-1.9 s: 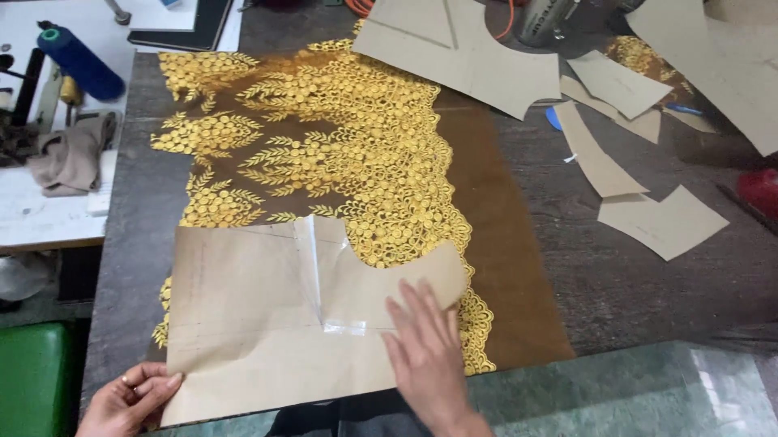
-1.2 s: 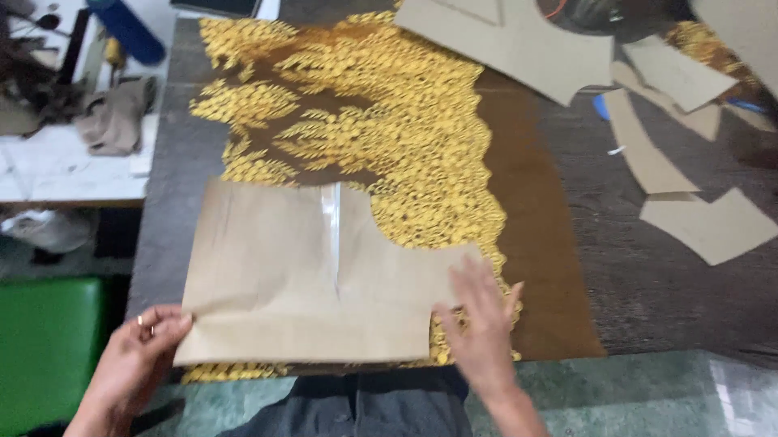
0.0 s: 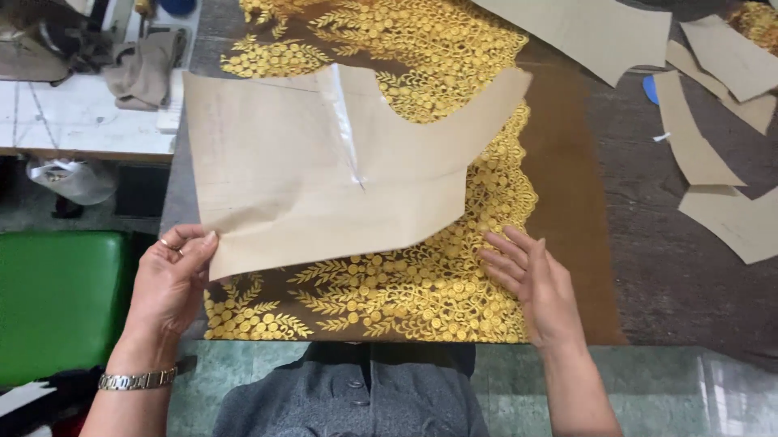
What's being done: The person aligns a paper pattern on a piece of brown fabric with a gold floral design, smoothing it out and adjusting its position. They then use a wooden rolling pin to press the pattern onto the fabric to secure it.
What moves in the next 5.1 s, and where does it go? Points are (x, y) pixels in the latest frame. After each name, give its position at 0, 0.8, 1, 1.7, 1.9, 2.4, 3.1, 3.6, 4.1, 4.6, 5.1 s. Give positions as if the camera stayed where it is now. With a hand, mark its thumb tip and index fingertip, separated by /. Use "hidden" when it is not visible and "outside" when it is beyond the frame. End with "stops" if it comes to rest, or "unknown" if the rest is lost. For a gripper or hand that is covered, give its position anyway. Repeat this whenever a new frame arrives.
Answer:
large tan paper bodice pattern with taped dart: (331, 170) (467, 184) (523, 186) (686, 153) stops
left hand: (214, 240)/(205, 232) (359, 209)/(355, 199) (409, 212)/(403, 194) (485, 224)/(476, 220) (468, 211)/(457, 203) (497, 215)/(496, 203) (481, 222)/(493, 194) (467, 229)/(483, 192) (453, 221)/(455, 192) (433, 227)/(430, 194) (482, 185)/(478, 156)
right hand: (537, 240)/(506, 227) (552, 243)/(564, 224) (619, 244)/(618, 238) (683, 221)/(647, 217) (604, 216)/(608, 214) (584, 202)/(588, 206) (558, 212)/(549, 204) (559, 214)/(548, 206) (559, 215)/(548, 207) (562, 204)/(555, 194) (472, 201)/(486, 162)

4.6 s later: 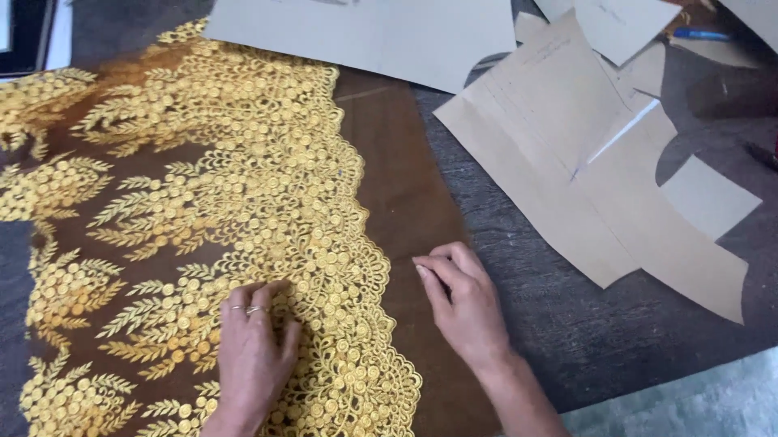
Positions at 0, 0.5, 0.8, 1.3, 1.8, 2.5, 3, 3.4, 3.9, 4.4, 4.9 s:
left hand: (295, 321)/(283, 282) (317, 273)/(311, 234) (253, 276)/(219, 237) (286, 226)/(280, 181) (63, 288)/(4, 278) (262, 359)/(254, 301) outside/(129, 409) outside (85, 337)/(63, 297) (132, 286)/(119, 245) (128, 360)/(120, 317)
right hand: (418, 270)/(411, 257) (329, 281)/(328, 233) (323, 281)/(327, 232) (322, 279)/(328, 230) (324, 278)/(334, 230) (297, 319)/(312, 267) (266, 409)/(267, 352) (310, 400)/(314, 343) (347, 331)/(358, 280) (341, 317)/(352, 269) (355, 348)/(351, 304)

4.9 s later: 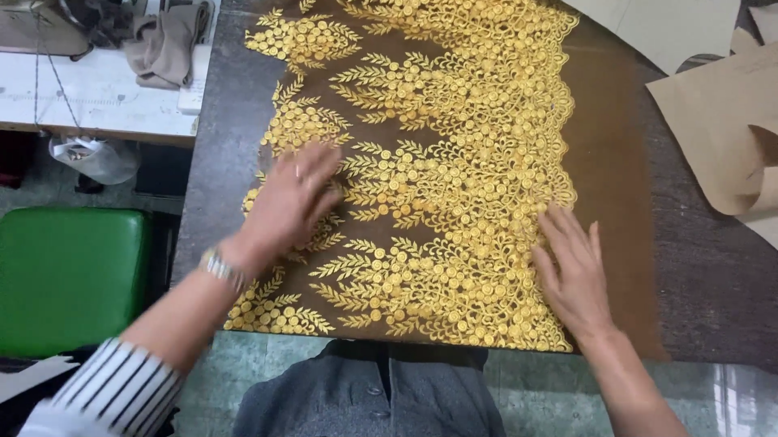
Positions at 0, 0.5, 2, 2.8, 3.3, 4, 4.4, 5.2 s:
large tan paper bodice pattern with taped dart: (722, 131) (722, 131) (722, 131) (765, 128) outside (497, 177) (375, 243) (366, 260)
left hand: (343, 197)/(342, 161) (277, 344)/(281, 317) (272, 346)/(290, 322) (288, 332)/(295, 299) (335, 321)/(340, 293) (296, 254)/(338, 207) (263, 284)/(278, 264) (257, 276)/(268, 258)
right hand: (530, 250)/(534, 214) (547, 351)/(544, 336) (549, 355)/(545, 343) (733, 213)/outside outside (578, 290)/(625, 246) (506, 280)/(521, 273) (513, 274)/(516, 266)

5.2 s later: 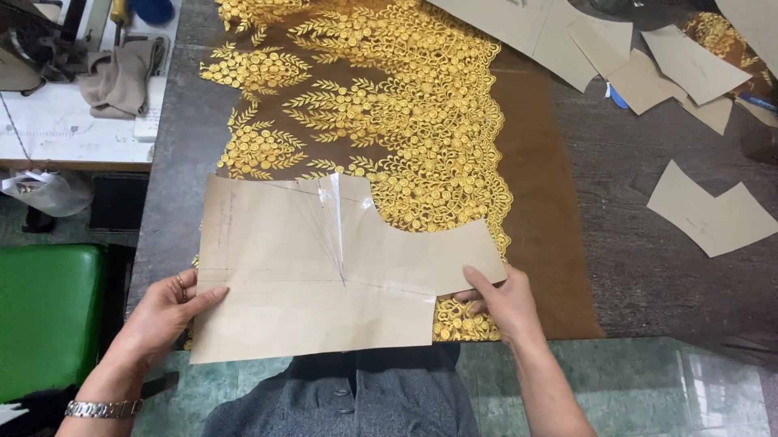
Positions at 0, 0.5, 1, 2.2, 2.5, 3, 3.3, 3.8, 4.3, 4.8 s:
right hand: (464, 270)/(468, 264) (475, 273)/(496, 239) (430, 299)/(439, 264) (419, 322)/(446, 270) stops

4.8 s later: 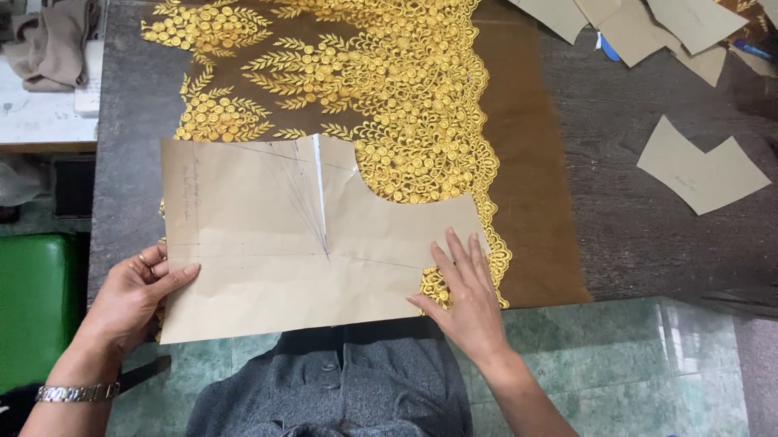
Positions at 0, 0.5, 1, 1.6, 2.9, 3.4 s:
large tan paper bodice pattern with taped dart: (306, 243) (307, 242) (320, 243) (323, 242) (325, 241) (320, 244)
left hand: (193, 272)/(199, 248) (192, 273)/(199, 249) (201, 308)/(181, 296) (203, 324)/(178, 298) (170, 313)/(250, 267) (236, 310)/(240, 265)

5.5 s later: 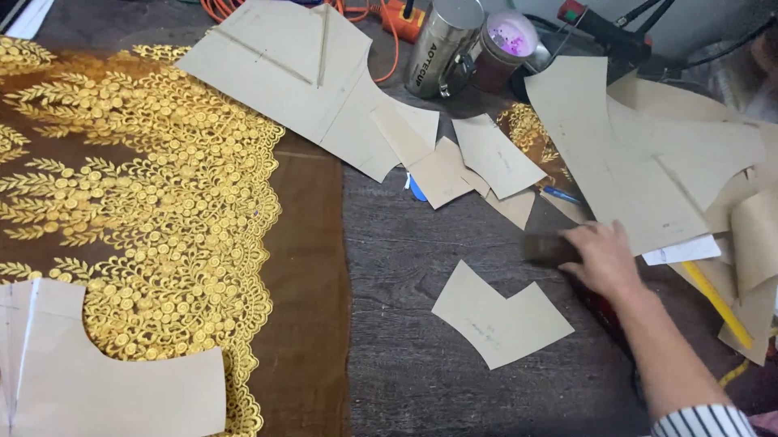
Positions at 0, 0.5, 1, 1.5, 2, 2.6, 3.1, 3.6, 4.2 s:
dark wooden rolling pin: (583, 251) (531, 253) (388, 283) (97, 343) (15, 384) (24, 390) (8, 391) (6, 385) outside

